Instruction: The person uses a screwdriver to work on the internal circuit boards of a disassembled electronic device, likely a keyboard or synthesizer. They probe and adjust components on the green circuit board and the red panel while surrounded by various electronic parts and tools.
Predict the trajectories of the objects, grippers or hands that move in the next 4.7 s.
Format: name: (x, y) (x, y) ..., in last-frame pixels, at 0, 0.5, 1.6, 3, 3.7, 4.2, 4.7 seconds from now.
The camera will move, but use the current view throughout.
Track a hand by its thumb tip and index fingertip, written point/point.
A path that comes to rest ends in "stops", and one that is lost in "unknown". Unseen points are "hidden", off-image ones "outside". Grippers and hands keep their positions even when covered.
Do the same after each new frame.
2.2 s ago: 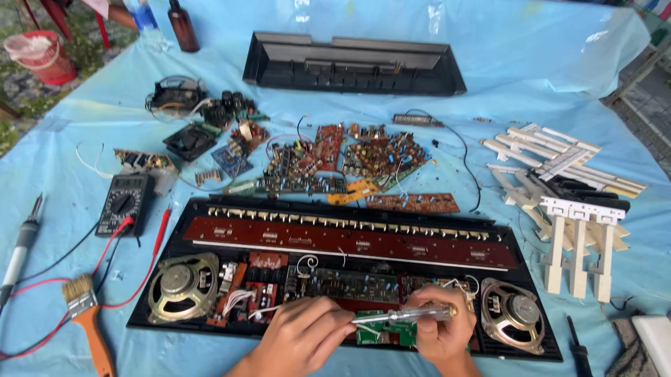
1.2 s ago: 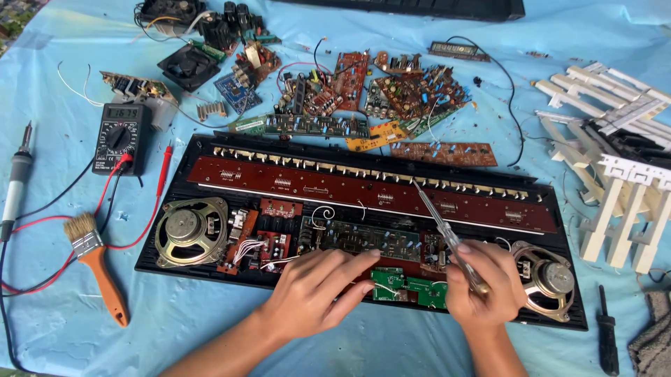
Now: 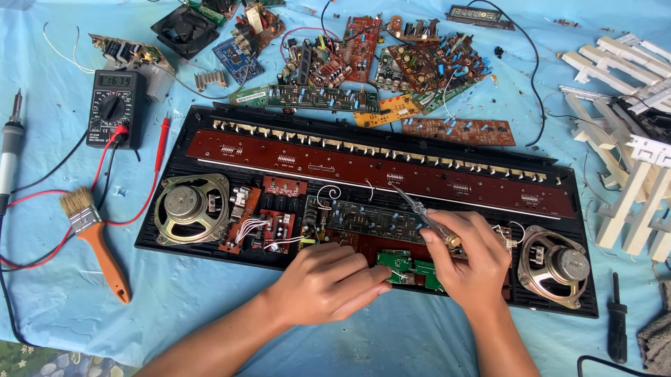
clear-handled tester screwdriver: (427, 217) (423, 217) (406, 225) (411, 224) (406, 225) (412, 225) (411, 224)
right hand: (428, 228)/(432, 215) (425, 229)/(427, 217) (399, 243)/(405, 234) (401, 246)/(410, 228) (398, 249)/(403, 232) (402, 246)/(410, 230) (400, 244)/(410, 230)

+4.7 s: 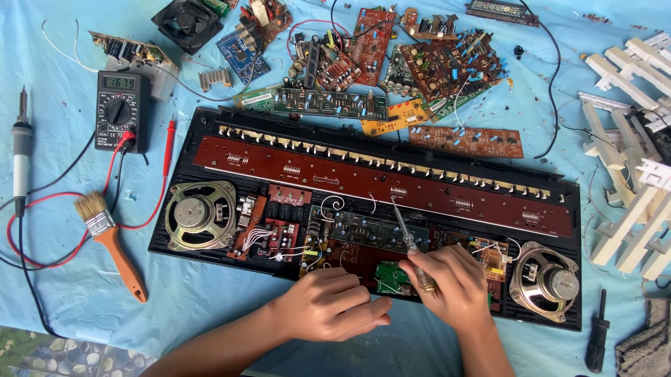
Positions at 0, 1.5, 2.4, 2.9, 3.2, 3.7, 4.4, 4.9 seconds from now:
clear-handled tester screwdriver: (412, 246) (398, 250) (405, 249) (405, 248) (409, 245) (403, 250) (451, 248) (465, 250)
right hand: (400, 264)/(410, 254) (387, 267)/(396, 261) (394, 259)/(401, 253) (395, 258)/(401, 253) (397, 256)/(406, 249) (395, 260)/(399, 259) (446, 258)/(456, 249) (466, 246)/(465, 249)

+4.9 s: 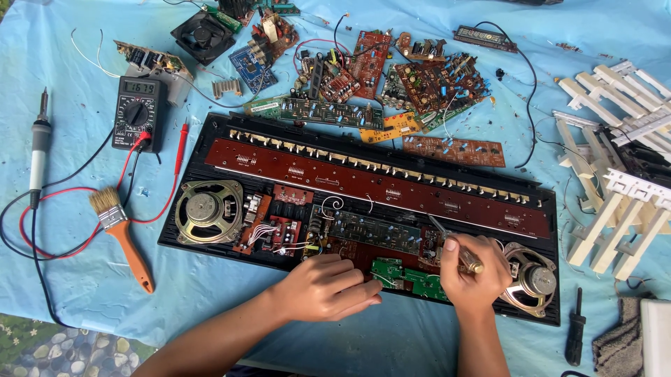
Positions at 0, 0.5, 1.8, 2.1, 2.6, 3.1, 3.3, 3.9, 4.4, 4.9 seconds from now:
clear-handled tester screwdriver: (453, 243) (447, 240) (440, 244) (429, 246) (428, 244) (440, 240) (428, 244) (419, 250) (438, 243) (439, 245)
right hand: (454, 239)/(454, 242) (448, 236)/(447, 237) (441, 243)/(435, 242) (426, 244)/(424, 249) (414, 242)/(422, 245) (433, 236)/(436, 245) (417, 239)/(427, 255) (397, 250)/(413, 254) (430, 239)/(431, 248) (430, 240)/(434, 254)

